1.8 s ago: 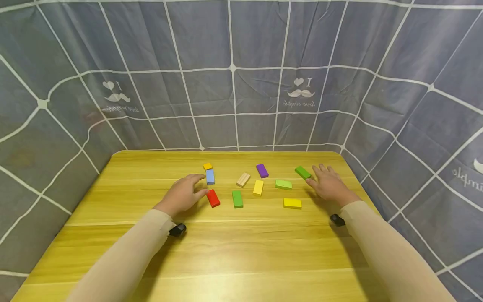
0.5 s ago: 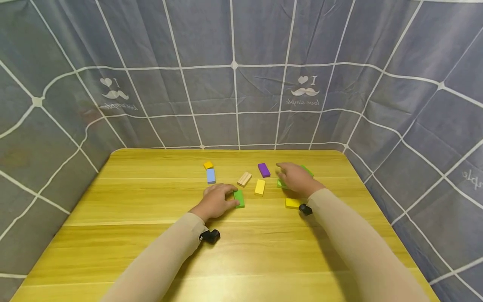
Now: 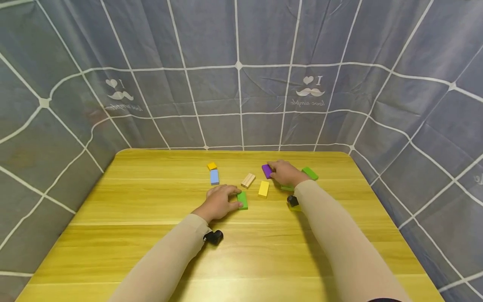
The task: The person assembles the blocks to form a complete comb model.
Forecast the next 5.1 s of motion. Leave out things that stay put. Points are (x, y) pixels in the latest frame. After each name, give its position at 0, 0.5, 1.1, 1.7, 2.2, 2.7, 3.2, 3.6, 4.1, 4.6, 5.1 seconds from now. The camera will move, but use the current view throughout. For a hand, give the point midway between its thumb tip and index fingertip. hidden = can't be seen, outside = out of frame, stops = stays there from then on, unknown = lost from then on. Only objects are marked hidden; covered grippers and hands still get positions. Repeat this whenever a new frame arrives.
purple block: (267, 171) (264, 168) (259, 165) stops
left hand: (238, 198) (238, 198) (238, 198) (238, 198) (238, 198) (238, 198) (238, 198) (238, 198) (238, 198) (238, 196) (246, 180)
right hand: (265, 167) (261, 166) (256, 163) (256, 162) (267, 164) (282, 177) (286, 184) stops

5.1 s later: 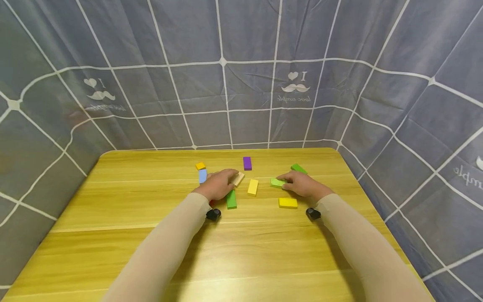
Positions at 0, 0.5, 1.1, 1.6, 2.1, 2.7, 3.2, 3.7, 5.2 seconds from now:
natural wood block: (238, 179) (239, 179) (239, 179) (243, 177) (247, 176) stops
left hand: (234, 179) (236, 179) (237, 180) (240, 176) (244, 176) (245, 175) (245, 175) (245, 175) (251, 185)

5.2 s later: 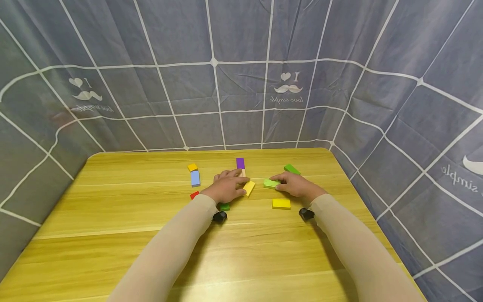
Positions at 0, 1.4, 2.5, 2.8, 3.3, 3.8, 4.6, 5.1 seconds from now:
left hand: (245, 187) (241, 193) (238, 191) (238, 191) (239, 190) (239, 190) (236, 188) (224, 192)

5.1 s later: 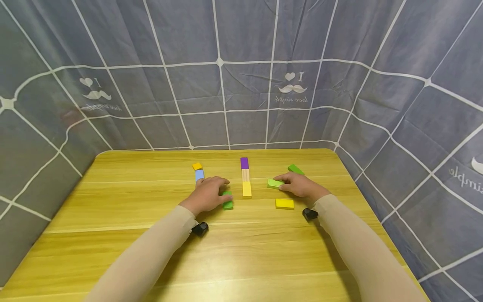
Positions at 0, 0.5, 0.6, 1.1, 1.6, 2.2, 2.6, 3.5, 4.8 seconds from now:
left hand: (228, 191) (218, 197) (216, 198) (208, 200) (205, 200) (211, 202) (217, 202) (222, 200) (217, 197)

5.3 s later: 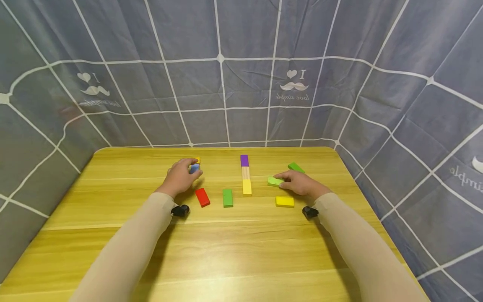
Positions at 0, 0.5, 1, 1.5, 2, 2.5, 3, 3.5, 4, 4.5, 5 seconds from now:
small orange square block: (198, 160) (198, 161) (201, 162) (202, 163) (221, 170) (244, 200) (249, 210) (249, 208) (249, 205) (248, 202) (249, 200)
left hand: (196, 166) (195, 160) (198, 163) (200, 163) (219, 172) (242, 201) (246, 213) (246, 211) (245, 207) (245, 203) (245, 201)

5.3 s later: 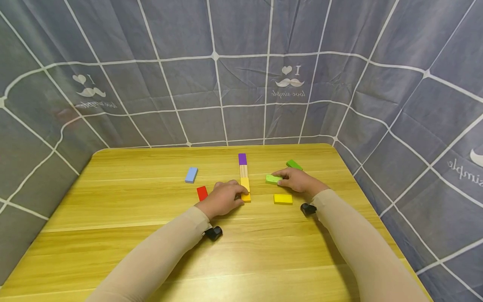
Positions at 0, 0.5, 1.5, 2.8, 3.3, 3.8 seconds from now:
left hand: (243, 199) (243, 199) (229, 194) (224, 197) stops

